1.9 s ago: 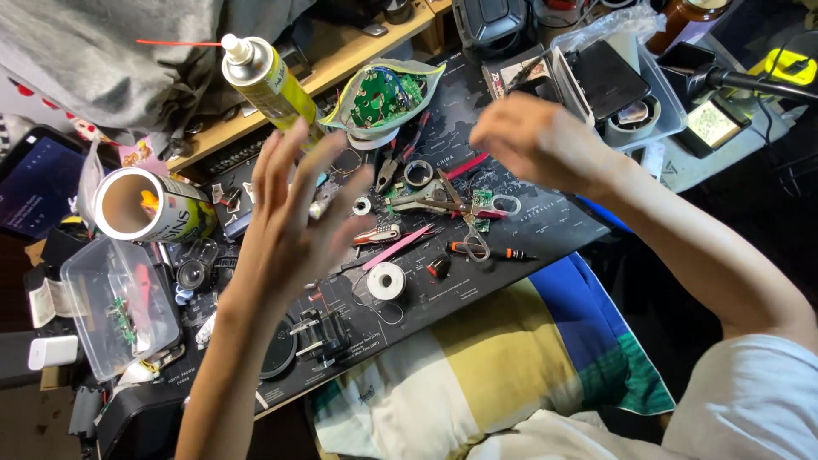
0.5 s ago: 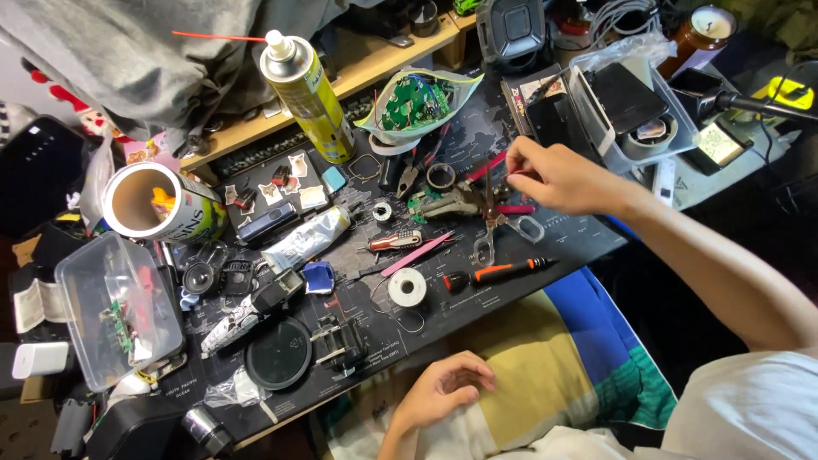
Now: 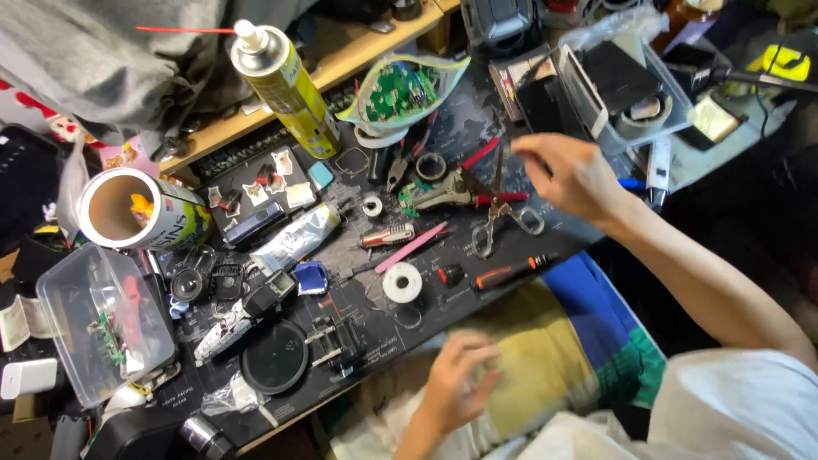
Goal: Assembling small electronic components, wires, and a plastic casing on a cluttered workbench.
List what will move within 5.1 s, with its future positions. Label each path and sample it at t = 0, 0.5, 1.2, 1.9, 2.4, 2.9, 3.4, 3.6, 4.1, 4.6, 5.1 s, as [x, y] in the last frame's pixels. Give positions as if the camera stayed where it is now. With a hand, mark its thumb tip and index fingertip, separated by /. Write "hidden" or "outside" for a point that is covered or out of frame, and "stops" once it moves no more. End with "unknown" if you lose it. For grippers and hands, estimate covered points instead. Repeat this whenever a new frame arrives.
orange and black precision screwdriver: [511, 272] [513, 263] [527, 291] [522, 292] [515, 280] [521, 284] [521, 286] [523, 285] [523, 285] [526, 282] [522, 277]
zip bag of green circuit boards: [401, 93] [401, 93] [380, 104] [382, 100] [407, 93] [407, 93] [407, 93] [407, 93] [401, 99] [392, 107] [400, 106]
left hand: [499, 364]/[504, 353] [506, 282]/[519, 253] [532, 293]/[518, 276] [530, 293]/[513, 282] [509, 290]/[510, 265] [511, 297]/[515, 275] [505, 295]/[514, 278] [507, 296]/[515, 277] [513, 297]/[517, 272] [517, 297]/[517, 270] [508, 296]/[515, 270]
right hand: [523, 154]/[514, 145] [516, 117]/[510, 120] [368, 122]/[353, 92] [390, 99]/[394, 103] [424, 132]/[402, 124] [423, 216]/[403, 172] [409, 198]/[404, 188] [420, 150]/[410, 151] [447, 80]/[431, 75] [386, 71]/[383, 82] [552, 130]/[546, 130]

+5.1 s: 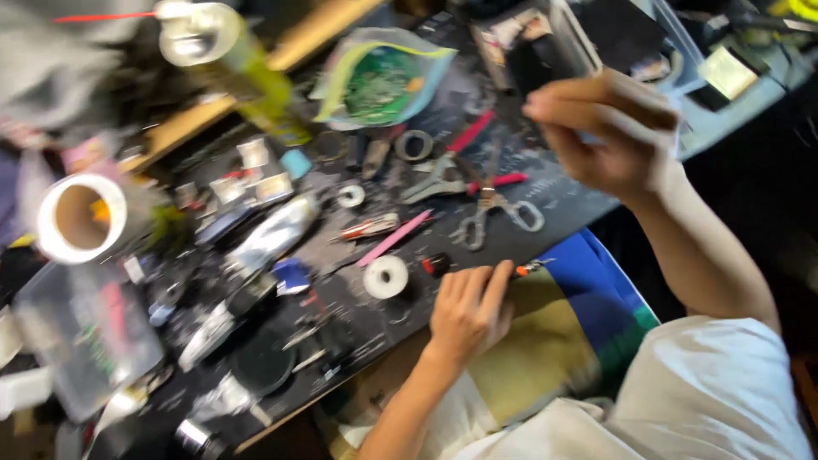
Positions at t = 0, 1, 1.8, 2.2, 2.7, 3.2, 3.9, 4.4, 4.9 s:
orange and black precision screwdriver: [515, 272] [514, 282] [517, 281] [513, 287] [505, 293] [501, 291] [169, 285] [234, 239] [252, 233]
small metal screwdriver bit: hidden [540, 275] [549, 269] [548, 273] [546, 278] hidden hidden [265, 212] [272, 202]
left hand: [501, 291]/[508, 264] [518, 285]/[508, 271] [518, 287]/[511, 268] [507, 290]/[512, 270] [506, 292]/[510, 272] [500, 298]/[503, 278] [197, 275]/[187, 285] [259, 239]/[253, 225] [271, 232]/[269, 216]
right hand: [538, 115]/[532, 115] [579, 254]/[578, 257] [572, 262]/[567, 252] [539, 270]/[534, 269] [541, 277]/[541, 274] [541, 265]/[548, 259] [328, 257]/[321, 257] [248, 209]/[241, 203] [264, 205]/[260, 197]

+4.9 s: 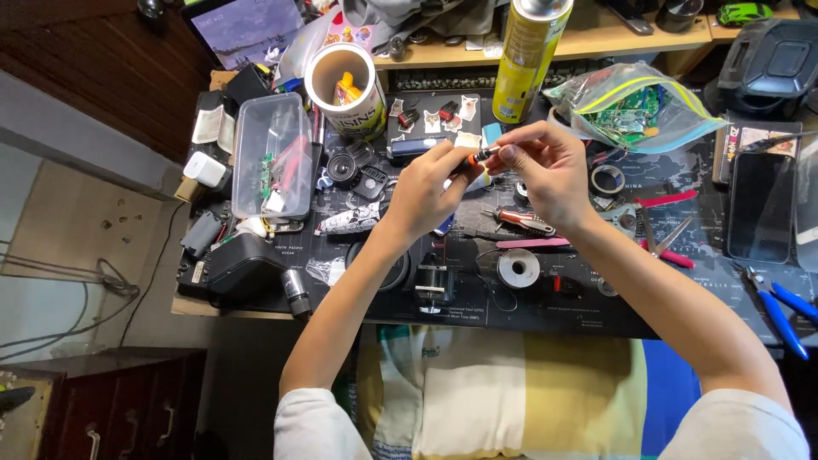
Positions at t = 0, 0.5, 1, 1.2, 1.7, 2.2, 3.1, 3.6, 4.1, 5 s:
orange and black precision screwdriver: [465, 162] [474, 160] [465, 169] [464, 172] [467, 176] [531, 161] [533, 207] [519, 240] [529, 248] [529, 248]
small metal screwdriver bit: [498, 148] [502, 145] [490, 159] [487, 163] hidden hidden hidden hidden hidden [513, 141]
dark blue rectangular device: [415, 147] [415, 147] [415, 147] [415, 147] [415, 147] [415, 147] [415, 147] [415, 147] [422, 131] [433, 104]
left hand: [472, 170]/[481, 157] [487, 166]/[488, 157] [470, 178]/[477, 156] [472, 181]/[480, 161] [477, 183]/[484, 168] [479, 196]/[471, 192] [495, 221]/[490, 214] [416, 144]/[411, 154] [459, 173]/[452, 158] [413, 112]/[415, 101]
right hand: [499, 146]/[499, 139] [502, 144]/[505, 138] [490, 163]/[493, 156] [488, 166]/[490, 159] [481, 170]/[484, 162] [542, 123]/[538, 123] [534, 218]/[543, 206] [486, 217]/[482, 203] [480, 172]/[476, 168] [513, 149]/[510, 140]

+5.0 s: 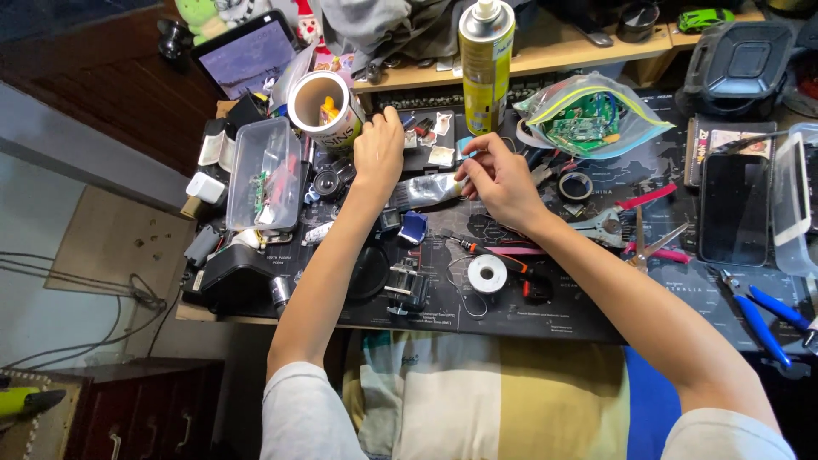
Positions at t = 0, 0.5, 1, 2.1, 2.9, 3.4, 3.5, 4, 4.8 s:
dark blue rectangular device: [406, 124] [431, 106] [421, 94] [450, 106] [452, 83] [437, 59] [447, 52] [420, 68] [424, 82]
left hand: [390, 132]/[390, 122] [428, 134]/[420, 112] [413, 117]/[415, 102] [435, 118]/[442, 106] [439, 106]/[443, 96] [426, 75]/[430, 64] [433, 68]/[436, 60] [408, 76]/[412, 67] [390, 96]/[418, 62]

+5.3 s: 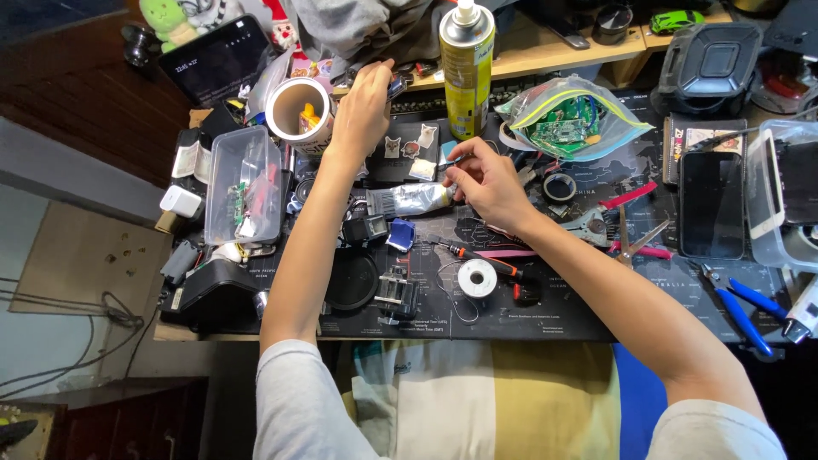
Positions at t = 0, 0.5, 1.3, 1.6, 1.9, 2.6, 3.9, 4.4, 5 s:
small metal screwdriver bit: hidden hidden [596, 119] [587, 125] [623, 109] hidden hidden hidden hidden
dark blue rectangular device: [395, 87] [241, 141] [398, 102] [402, 99] [402, 100] [378, 155] [355, 113] [375, 125] [389, 132]
black bit case with cat stickers: [403, 151] [403, 151] [403, 151] [403, 151] [403, 151] [403, 151] [403, 151] [403, 151] [406, 170]
left hand: [371, 101]/[389, 81] [247, 117]/[245, 135] [387, 119]/[385, 114] [383, 113]/[389, 107] [384, 117]/[388, 110] [370, 166]/[372, 159] [336, 121]/[343, 110] [380, 122]/[369, 122] [396, 144]/[380, 131]
right hand: [447, 172]/[448, 164] [653, 93]/[672, 93] [584, 117]/[588, 113] [574, 120]/[579, 116] [617, 102]/[612, 100] [515, 205]/[494, 210] [441, 154]/[417, 147] [410, 139]/[414, 139] [414, 137]/[418, 138]

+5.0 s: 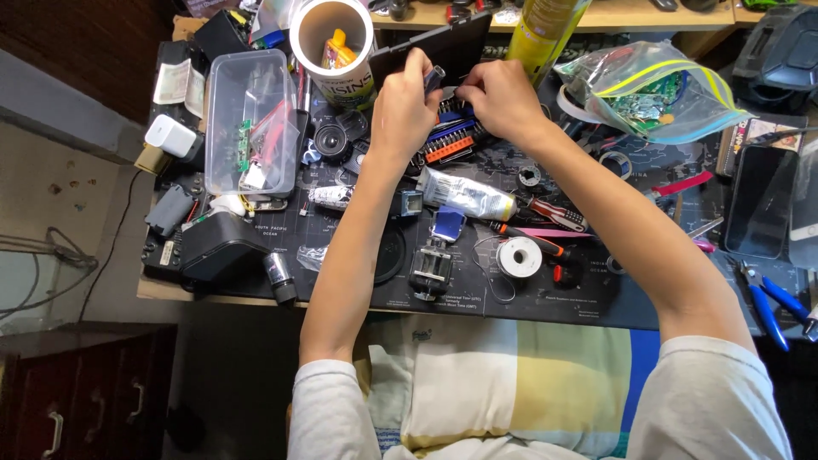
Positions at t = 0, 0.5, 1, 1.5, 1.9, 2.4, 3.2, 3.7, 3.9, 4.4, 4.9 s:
dark blue rectangular device: [433, 79] [453, 92] [451, 95] [451, 97] [452, 100] [450, 104] [447, 104] [455, 105] [459, 102] [456, 103] [436, 145]
black bit case with cat stickers: [445, 128] [454, 128] [455, 130] [459, 132] [460, 133] [455, 135] [454, 137] [463, 137] [465, 136] [463, 135] [455, 132]
left hand: [438, 95]/[426, 77] [444, 113]/[437, 102] [446, 118]/[438, 107] [446, 121]/[439, 104] [439, 120]/[446, 96] [441, 121]/[438, 113] [442, 124]/[445, 94] [442, 122]/[453, 85] [445, 119]/[455, 75] [453, 125]/[452, 108] [444, 163]/[457, 139]
right hand: [457, 89]/[460, 90] [476, 97]/[463, 97] [469, 97]/[457, 94] [467, 98]/[457, 95] [468, 103]/[462, 101] [460, 110]/[460, 103] [465, 114]/[459, 110] [474, 121]/[463, 113] [473, 117]/[464, 113] [473, 116]/[469, 103] [562, 143]/[542, 146]

